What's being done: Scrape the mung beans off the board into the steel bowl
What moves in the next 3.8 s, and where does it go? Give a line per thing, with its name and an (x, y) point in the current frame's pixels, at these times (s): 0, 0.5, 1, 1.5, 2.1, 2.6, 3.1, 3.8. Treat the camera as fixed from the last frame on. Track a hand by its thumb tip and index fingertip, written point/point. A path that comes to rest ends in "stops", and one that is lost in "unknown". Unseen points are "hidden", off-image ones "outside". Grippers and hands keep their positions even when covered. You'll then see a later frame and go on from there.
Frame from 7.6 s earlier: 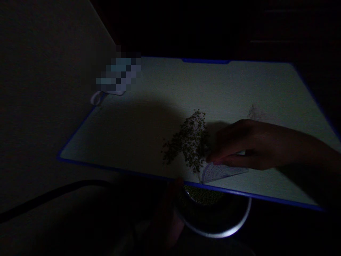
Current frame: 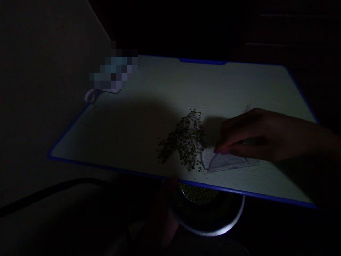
clear plastic protractor: (230, 159) (231, 152) (235, 164) (230, 163) (229, 169) (227, 168) (228, 158) (228, 160)
left hand: (176, 175)/(181, 175) (175, 176)/(182, 172) (173, 174)/(182, 169) (179, 173)/(183, 168) (178, 174)/(183, 171) (181, 175)/(184, 165) (180, 174)/(183, 166) (178, 175)/(181, 173)
right hand: (224, 156)/(215, 160) (225, 145)/(217, 150) (225, 158)/(218, 164) (222, 157)/(215, 162) (220, 162)/(214, 169) (222, 162)/(216, 169) (223, 155)/(216, 159) (224, 153)/(218, 156)

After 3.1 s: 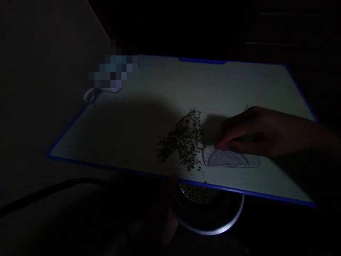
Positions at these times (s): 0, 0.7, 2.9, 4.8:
clear plastic protractor: (228, 158) (228, 159) (225, 163) (224, 173)
left hand: (179, 174)/(183, 166) (178, 174)/(181, 172) (179, 173)/(179, 178) (179, 174)/(179, 179)
right hand: (223, 154)/(215, 159) (224, 153)/(218, 156) (218, 156)/(211, 159) (217, 167)/(215, 173)

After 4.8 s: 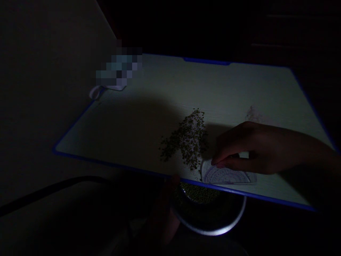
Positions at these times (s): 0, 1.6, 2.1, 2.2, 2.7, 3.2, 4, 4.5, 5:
clear plastic protractor: (227, 175) (225, 174) (221, 173) (225, 170) (227, 171) (245, 146) (237, 148) (234, 147) (238, 149)
left hand: (182, 173)/(181, 178) (182, 173)/(185, 172) (179, 172)/(180, 177) (178, 172)/(180, 175) (178, 171)/(182, 176) (178, 171)/(180, 171) (178, 172)/(182, 165) (178, 172)/(177, 167) (178, 174)/(180, 164)
right hand: (220, 168)/(217, 174) (217, 168)/(213, 172) (212, 166)/(205, 169) (218, 161)/(212, 162) (223, 160)/(217, 162) (247, 134)/(244, 137) (243, 135)/(240, 137) (239, 135)/(238, 137) (244, 135)/(243, 137)

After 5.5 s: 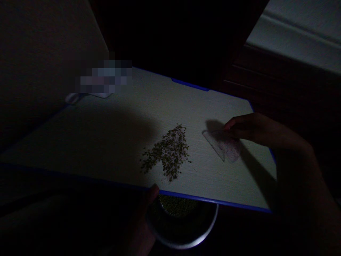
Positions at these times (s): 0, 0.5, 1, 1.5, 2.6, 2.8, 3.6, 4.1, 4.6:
clear plastic protractor: (221, 144) (201, 145) (207, 160) (211, 176) (208, 183) (208, 188) (204, 189) (201, 198) (204, 191)
left hand: (157, 187)/(164, 179) (157, 188)/(164, 180) (159, 186)/(161, 185) (157, 185)/(163, 188) (160, 185)/(164, 185) (160, 184)/(165, 185) (159, 185)/(164, 188) (160, 185)/(165, 189) (159, 183)/(165, 185)
right hand: (227, 136)/(224, 137) (203, 136)/(194, 137) (209, 152)/(201, 154) (212, 168)/(205, 173) (207, 175)/(199, 179) (205, 180)/(198, 182) (203, 181)/(194, 184) (203, 192)/(191, 199) (207, 184)/(199, 188)

